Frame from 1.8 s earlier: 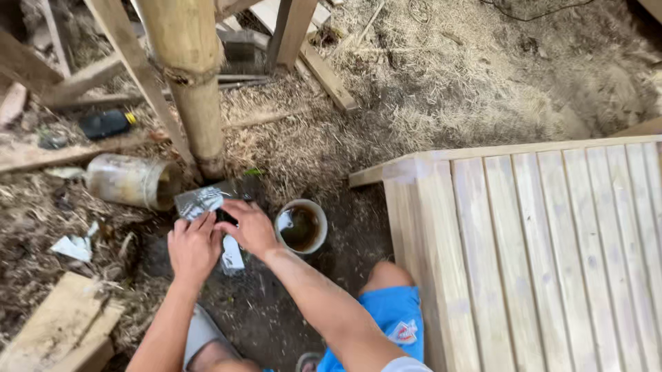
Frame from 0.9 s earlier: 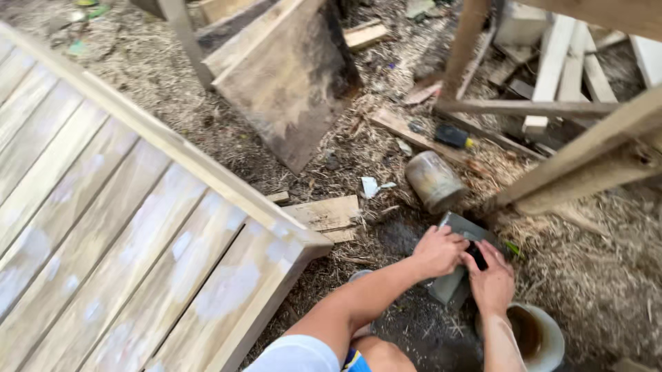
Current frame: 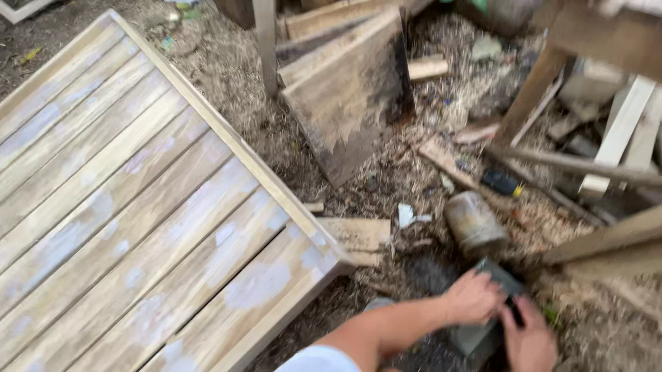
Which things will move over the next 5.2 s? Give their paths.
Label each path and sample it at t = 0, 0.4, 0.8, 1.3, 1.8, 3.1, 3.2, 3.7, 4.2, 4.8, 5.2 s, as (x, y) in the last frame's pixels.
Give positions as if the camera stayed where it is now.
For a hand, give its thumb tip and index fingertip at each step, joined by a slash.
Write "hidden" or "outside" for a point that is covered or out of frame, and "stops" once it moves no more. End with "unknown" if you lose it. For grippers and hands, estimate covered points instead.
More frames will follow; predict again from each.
small black metal blade: (513, 309) (502, 291) (507, 300) (518, 308) (525, 308) (510, 298) (500, 326) (470, 352) (488, 330) (512, 308) (527, 308)
left hand: (480, 325)/(482, 314) (475, 305)/(481, 297) (483, 317)/(488, 309) (497, 318)/(500, 305) (503, 323)/(503, 311) (485, 319)/(489, 304) (493, 330)/(500, 309) (474, 336)/(479, 321) (480, 332)/(493, 313) (505, 317)/(506, 295) (512, 318)/(519, 297)
right hand: (494, 313)/(510, 303) (485, 296)/(499, 285) (493, 314)/(510, 305) (499, 320)/(521, 312) (503, 328)/(518, 316) (500, 320)/(507, 311) (507, 328)/(516, 316) (484, 338)/(492, 325) (495, 330)/(503, 316) (521, 321)/(526, 307) (524, 317)/(529, 303)

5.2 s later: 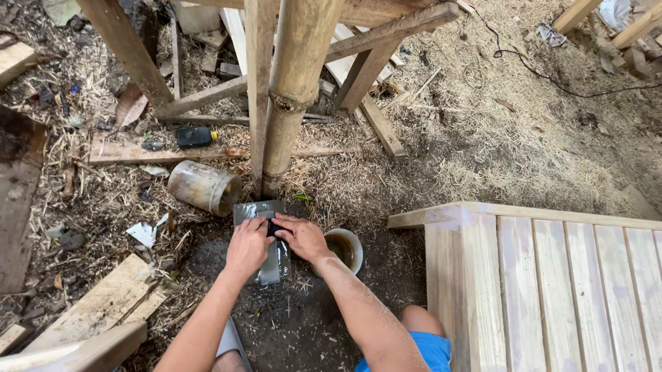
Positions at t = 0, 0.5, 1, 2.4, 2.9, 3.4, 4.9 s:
small black metal blade: (274, 227) (274, 232) (271, 235) (274, 233) (264, 246) hidden hidden
left hand: (271, 243)/(264, 224) (272, 243)/(268, 222) (273, 245)/(269, 226) (273, 250)/(268, 237) (266, 268)/(261, 254) (254, 281)/(250, 264) (260, 246)/(263, 229)
right hand: (276, 236)/(273, 222) (276, 236)/(273, 223) (279, 242)/(275, 227) (276, 251)/(268, 242) (268, 265)/(262, 250) (260, 276)/(250, 263) (273, 236)/(267, 224)

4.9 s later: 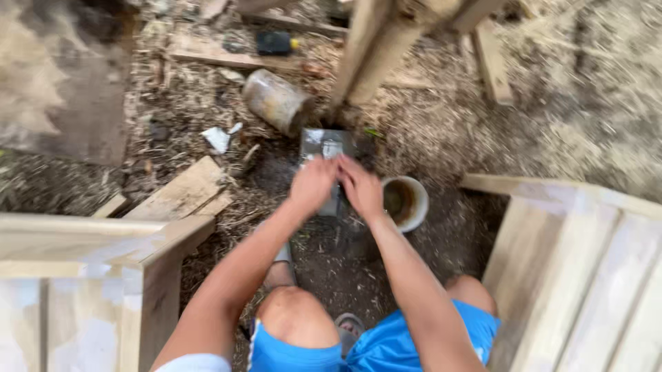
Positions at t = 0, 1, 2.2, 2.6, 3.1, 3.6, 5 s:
left hand: (324, 193)/(330, 178) (326, 196)/(333, 179) (327, 202)/(331, 192) (325, 197)/(327, 186) (335, 203)/(335, 189) (318, 213)/(326, 197) (324, 206)/(330, 193)
right hand: (339, 188)/(335, 174) (340, 194)/(338, 184) (339, 203)/(337, 192) (333, 196)/(330, 189) (338, 201)/(337, 189) stops

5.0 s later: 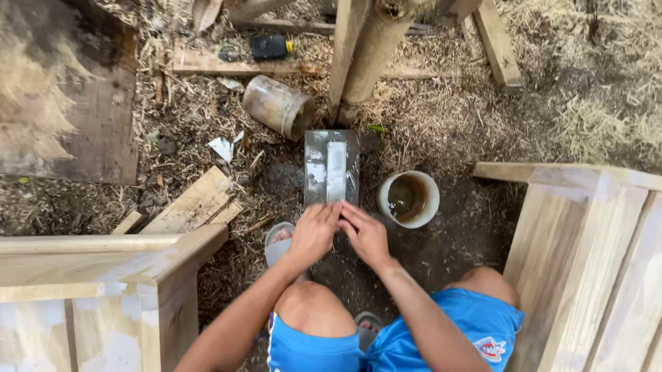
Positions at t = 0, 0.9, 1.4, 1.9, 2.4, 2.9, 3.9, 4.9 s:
small black metal blade: hidden hidden hidden hidden hidden hidden (335, 177) (330, 141)
left hand: (331, 194)/(337, 181) (329, 198)/(336, 183) (341, 191)/(344, 182) (346, 183)/(345, 172) (347, 195)/(345, 181) (336, 218)/(338, 195) (337, 184)/(324, 164) (336, 173)/(323, 156)
right hand: (345, 190)/(343, 177) (342, 194)/(341, 180) (346, 188)/(344, 175) (346, 186)/(343, 177) (346, 192)/(343, 179) (335, 216)/(335, 203) (348, 181)/(344, 166) (343, 170)/(338, 157)

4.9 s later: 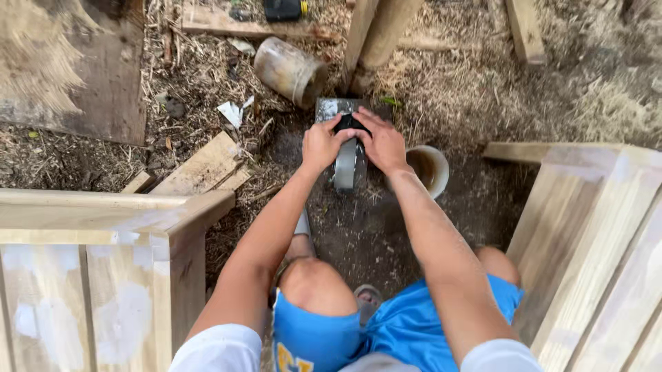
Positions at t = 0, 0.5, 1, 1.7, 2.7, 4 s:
small black metal blade: (348, 123) (353, 126) (344, 168) (343, 120) hidden (352, 157)
left hand: (352, 155)/(339, 138) (355, 162)/(342, 148) (350, 169)/(339, 156) (346, 149)/(336, 139) (359, 169)/(348, 159) (359, 165)/(349, 147)
right hand: (359, 153)/(355, 139) (358, 153)/(355, 137) (357, 171)/(354, 160) (357, 147)/(353, 134) (362, 166)/(361, 148) (356, 156)/(355, 139)

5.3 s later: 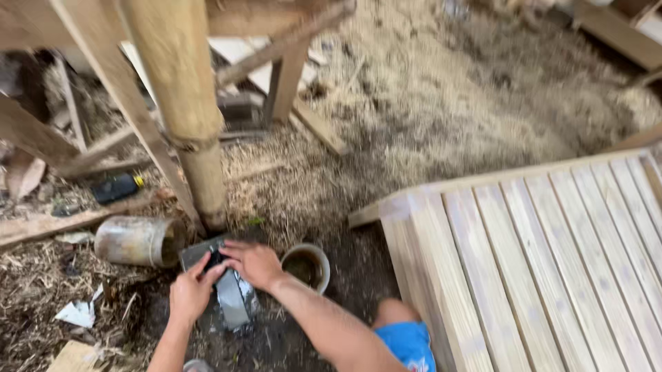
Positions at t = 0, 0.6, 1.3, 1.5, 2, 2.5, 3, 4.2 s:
small black metal blade: (215, 257) (200, 243) (212, 304) (187, 220) (196, 219) (201, 256) (211, 288) hidden
left hand: (225, 251)/(210, 237) (212, 262)/(195, 252) (218, 280)/(195, 270) (205, 245)/(185, 239) (212, 245)/(195, 237) (215, 261)/(195, 253) (216, 265)/(197, 255) (225, 215)/(219, 198)
right hand: (230, 245)/(224, 236) (223, 253)/(210, 246) (222, 275)/(208, 270) (212, 239)/(200, 232) (216, 237)/(206, 229) (220, 254)/(209, 247) (221, 271)/(208, 262) unknown

